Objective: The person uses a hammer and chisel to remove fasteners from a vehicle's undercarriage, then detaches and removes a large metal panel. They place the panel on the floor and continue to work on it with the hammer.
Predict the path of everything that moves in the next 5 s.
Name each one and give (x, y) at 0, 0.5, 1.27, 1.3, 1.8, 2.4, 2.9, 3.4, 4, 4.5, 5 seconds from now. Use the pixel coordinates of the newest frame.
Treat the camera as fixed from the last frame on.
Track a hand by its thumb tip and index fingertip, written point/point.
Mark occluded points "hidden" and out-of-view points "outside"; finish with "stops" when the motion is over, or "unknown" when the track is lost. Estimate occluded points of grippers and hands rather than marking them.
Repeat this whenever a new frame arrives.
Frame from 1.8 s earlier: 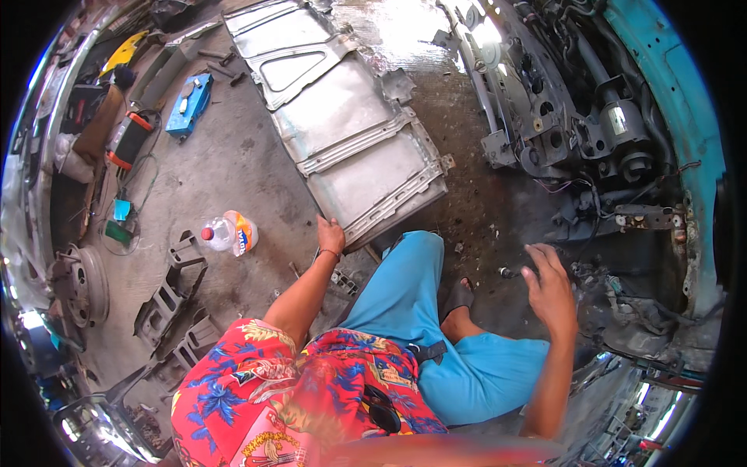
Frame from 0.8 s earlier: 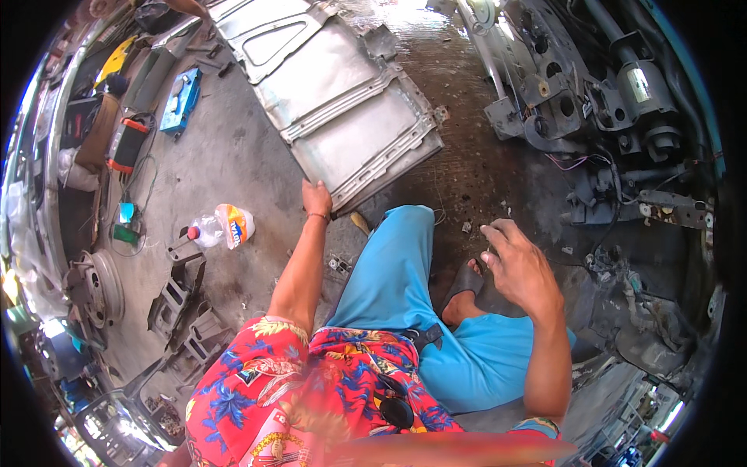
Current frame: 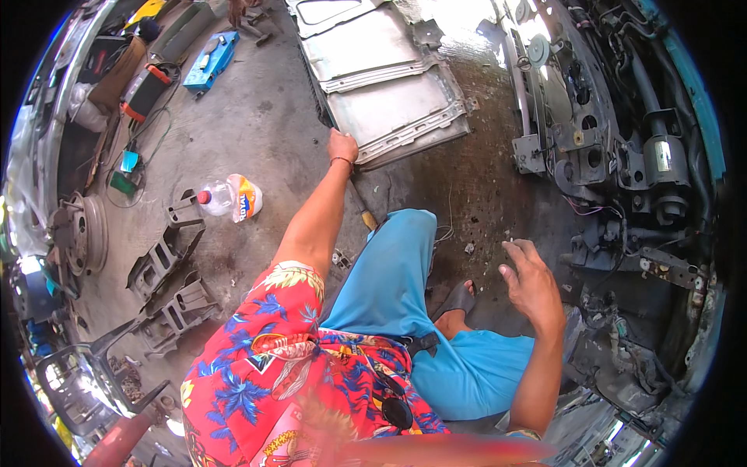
large silver metal panel: (371, 61) (359, 58) (362, 55) (359, 53) (371, 57) (363, 53) (370, 70) (360, 49) (360, 41) stops
left hand: (348, 134)/(339, 132) (343, 138)/(342, 143) (335, 151)/(329, 134) (334, 152)/(328, 134) (351, 138)/(342, 137) (350, 136)/(342, 135) (347, 143)/(334, 142) (349, 148)/(335, 148) (350, 147)/(338, 150) (350, 147)/(339, 150) (356, 133)/(350, 135)
right hand: (507, 269)/(509, 245) (478, 256)/(482, 233) (472, 211)/(479, 201) (463, 205)/(470, 195) (420, 180)/(414, 157) (365, 143)/(361, 127) (324, 37)/(327, 10) (316, 61)/(314, 42) (321, 70)/(317, 54) (321, 70)/(316, 53) (323, 70)/(327, 48)

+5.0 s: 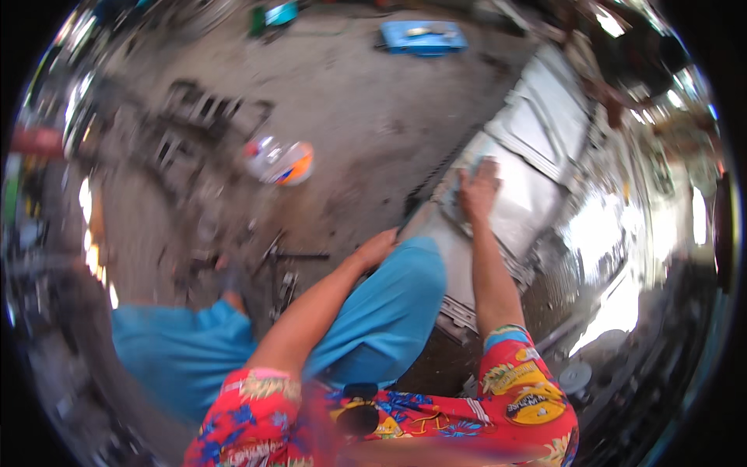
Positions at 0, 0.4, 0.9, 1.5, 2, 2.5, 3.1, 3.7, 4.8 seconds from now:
large silver metal panel: (514, 198) (503, 191) (505, 189) (502, 192) (498, 194) (501, 184) (515, 191) stops
left hand: (410, 246)/(408, 236) (408, 245)/(405, 233) (410, 241)/(408, 235) (410, 246)/(407, 242) (410, 248)/(407, 242) (405, 245)/(399, 239) (401, 245)/(396, 237) stops
right hand: (463, 170)/(489, 159) (468, 167)/(492, 155) (469, 170)/(491, 154) (457, 195)/(490, 174) (447, 202)/(483, 176) (438, 204)/(477, 181) (449, 192)/(483, 179) unknown

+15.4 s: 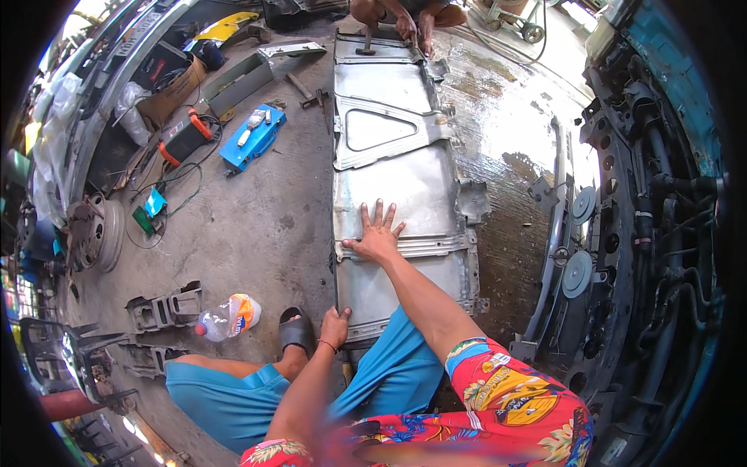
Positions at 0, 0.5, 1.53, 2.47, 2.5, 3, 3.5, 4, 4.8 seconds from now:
left hand: (349, 308)/(344, 309) (347, 309)/(342, 309) (349, 308)/(345, 306) (351, 259)/(337, 255) (352, 259)/(337, 255) (355, 257)/(342, 254) (361, 266)/(346, 256) (233, 235)/(235, 223) (245, 307)/(243, 294)

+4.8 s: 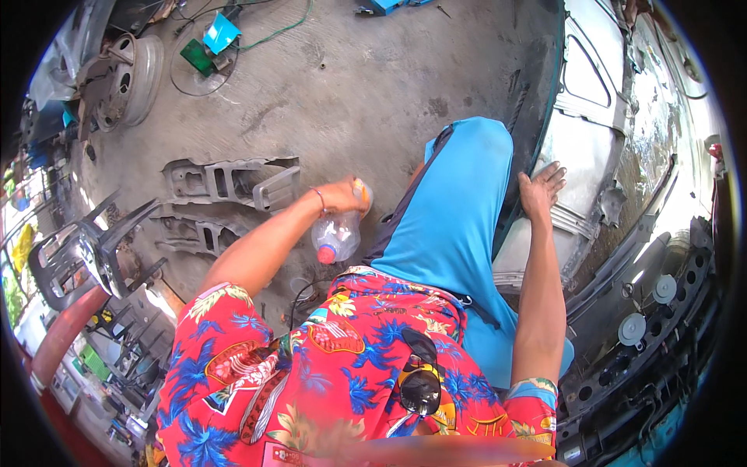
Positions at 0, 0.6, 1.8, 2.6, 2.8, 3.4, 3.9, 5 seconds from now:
large silver metal panel: (578, 158) (575, 153) (577, 154) (581, 161) (578, 156) (581, 149) (579, 145) (584, 139)
clear plastic bottle with orange label and red cap: (341, 224) (245, 138) (241, 132) stops
left hand: (367, 211)/(353, 179) (237, 114)/(245, 124) (432, 28)/(431, 11) (550, 83)/(539, 66) (547, 82)/(534, 66) (552, 85)/(538, 66) (550, 83)/(535, 65) (548, 91)/(541, 76)
right hand: (519, 173)/(559, 163) (515, 176)/(556, 165) (510, 174)/(553, 165) (508, 170)/(550, 160) (506, 170)/(548, 160) (506, 169)/(551, 162) (537, 145)/(560, 134) (541, 147)/(556, 141)

